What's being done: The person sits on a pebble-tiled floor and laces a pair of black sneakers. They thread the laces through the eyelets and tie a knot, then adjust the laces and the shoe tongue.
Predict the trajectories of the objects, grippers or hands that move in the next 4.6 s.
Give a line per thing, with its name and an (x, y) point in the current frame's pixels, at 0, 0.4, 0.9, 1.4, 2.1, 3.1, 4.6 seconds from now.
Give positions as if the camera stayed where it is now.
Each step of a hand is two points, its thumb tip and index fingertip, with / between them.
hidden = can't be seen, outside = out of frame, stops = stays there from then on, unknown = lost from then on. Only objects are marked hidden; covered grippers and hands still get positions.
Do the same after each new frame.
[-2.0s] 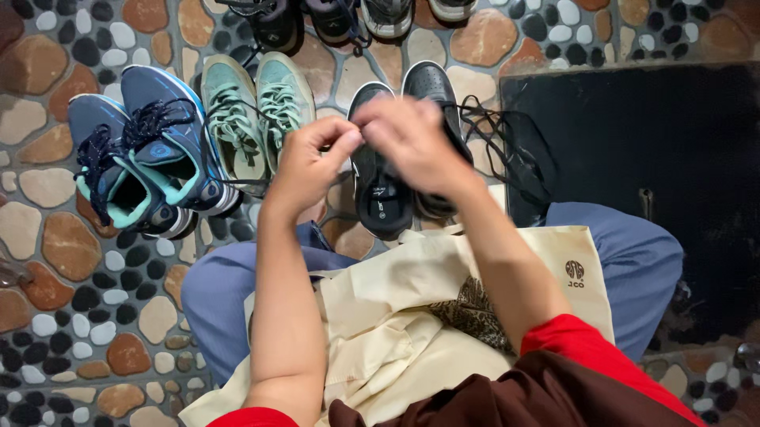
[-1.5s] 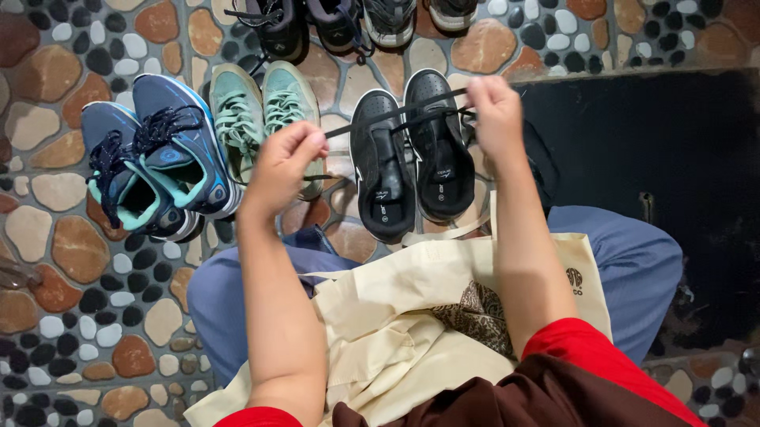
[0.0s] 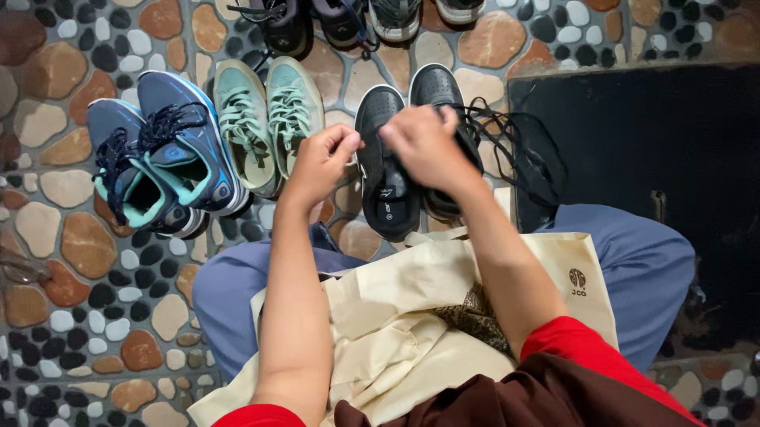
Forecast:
black shoelace: (378, 133) (386, 127) (376, 138) (432, 110) stops
left hand: (356, 136)/(358, 144) (346, 134)/(351, 144) (363, 139)/(359, 151) (379, 149)/(352, 130) (355, 142)/(354, 132) (354, 140)/(353, 132) (336, 123)/(333, 128)
right hand: (384, 133)/(389, 144) (419, 123)/(422, 111) (371, 147)/(368, 140) (387, 135)/(388, 133) (372, 136)/(375, 137) (366, 138)/(367, 135) (367, 139)/(375, 135)

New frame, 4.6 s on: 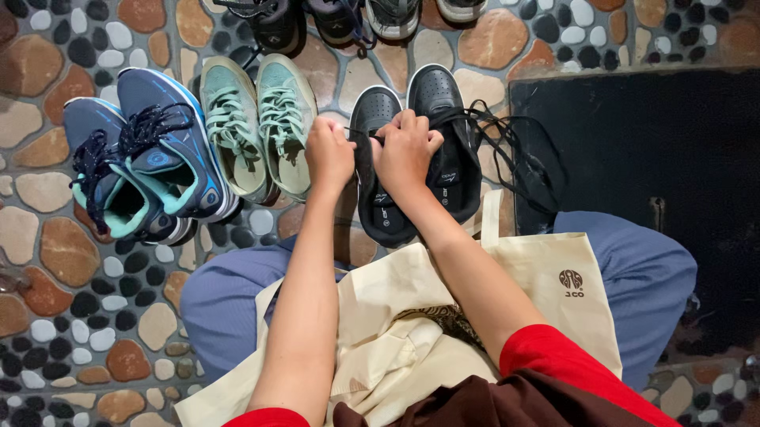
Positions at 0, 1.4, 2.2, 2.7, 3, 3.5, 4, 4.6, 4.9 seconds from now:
black shoelace: (439, 116) (396, 124) (397, 122) (405, 117) (407, 122) (411, 117) (409, 119) (394, 131) (379, 125)
left hand: (338, 124)/(335, 128) (306, 120)/(307, 123) (359, 130)/(353, 128) (355, 130)/(350, 130) (355, 132)/(351, 133) (349, 128)/(346, 129) (345, 129)/(340, 128) (353, 128)/(351, 132) (297, 125)/(295, 127)
right hand: (371, 142)/(379, 138) (408, 148)/(417, 149) (426, 119)/(423, 113) (456, 97)/(465, 88) (435, 111)/(437, 113) (504, 81)/(510, 67) (555, 77)/(554, 62) (406, 124)/(411, 120) (425, 117)/(430, 117)

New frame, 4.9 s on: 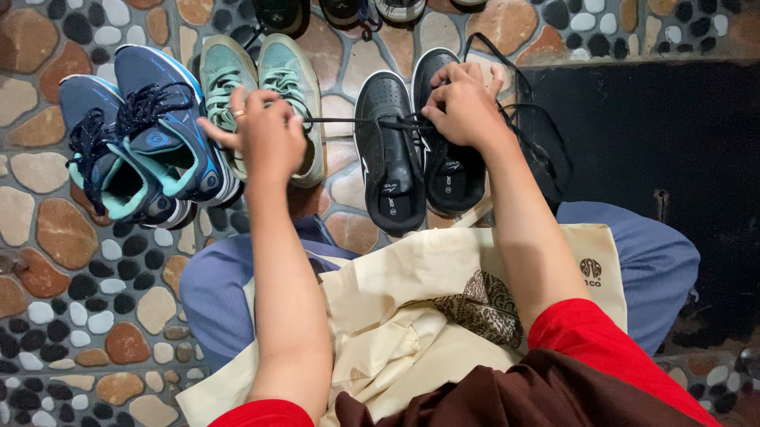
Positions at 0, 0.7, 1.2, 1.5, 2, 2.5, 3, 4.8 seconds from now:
black shoelace: (380, 121) (391, 107) (400, 107) (400, 106) (385, 113) (383, 115) (383, 105) (674, 44)
left hand: (296, 121)/(294, 123) (368, 114)/(358, 109) (345, 111)/(342, 113) (351, 110)/(344, 114) (360, 116)/(355, 117) (359, 124)/(350, 122) (364, 105)/(361, 117) unknown
right hand: (427, 112)/(433, 112) (409, 113)/(414, 111) (459, 89)/(461, 92) (447, 91)/(453, 79) (404, 107)/(407, 99) (404, 112)/(409, 107) (406, 103)/(409, 107) unknown

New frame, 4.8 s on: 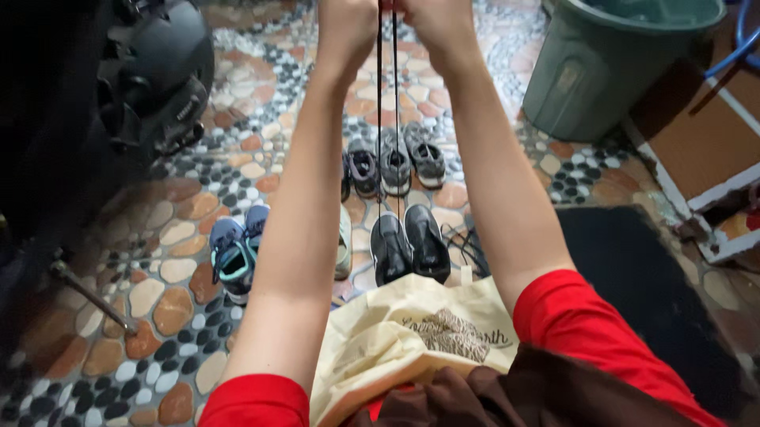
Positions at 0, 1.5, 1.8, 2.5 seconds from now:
black shoelace: (387, 95) (372, 144) (365, 149) (388, 202)
black sneaker with white trim: (391, 249) (391, 249) (384, 226) (386, 225)
right hand: outside (399, 176)/(403, 175) (392, 210)/(400, 210) (395, 197)/(398, 200)

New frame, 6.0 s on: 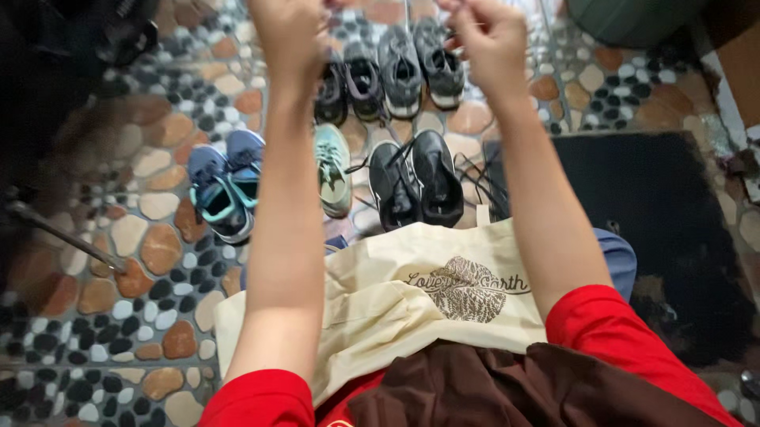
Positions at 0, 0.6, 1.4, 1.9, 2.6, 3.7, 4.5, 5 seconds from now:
black shoelace: (398, 152) (418, 147) (410, 165) (384, 188) (389, 162) (385, 120) (362, 147) (407, 156)
left hand: outside (365, 155)/(366, 148) (371, 182)/(371, 189) (400, 193)/(400, 192) (377, 153)/(382, 161) (358, 108)/(365, 118) (297, 117)/(306, 119) (379, 153)/(363, 132)
right hand: (463, 12)/(447, 17) (429, 157)/(433, 150) (398, 180)/(405, 179) (387, 183)/(387, 186) (400, 161)/(397, 172) (406, 128)/(404, 121) (450, 157)/(450, 158) (420, 158)/(417, 156)

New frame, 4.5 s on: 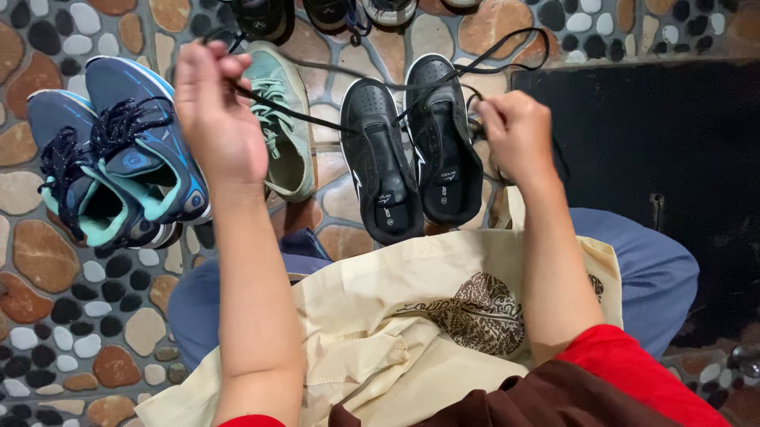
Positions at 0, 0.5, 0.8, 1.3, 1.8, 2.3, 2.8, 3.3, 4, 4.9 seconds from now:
black shoelace: (338, 101) (412, 101) (404, 121) (399, 122) (399, 119) (400, 119) (375, 139) (348, 144) (387, 104) (407, 126)
left hand: (197, 51)/(219, 53) (368, 103)/(337, 58) (383, 147)/(384, 142) (391, 146)/(389, 142) (389, 146)/(388, 143) (381, 146)/(378, 149) (354, 155)/(353, 154) (244, 172)/(239, 172) (373, 145)/(359, 146) (368, 142)/(368, 143)
right hand: (480, 106)/(478, 104) (434, 109)/(427, 101) (416, 124)/(418, 116) (407, 129)/(410, 123) (400, 133)/(403, 126) (394, 143)/(403, 129) (401, 139)/(406, 126) (399, 139)/(405, 137) (418, 72)/(429, 93) (445, 103)/(472, 111)

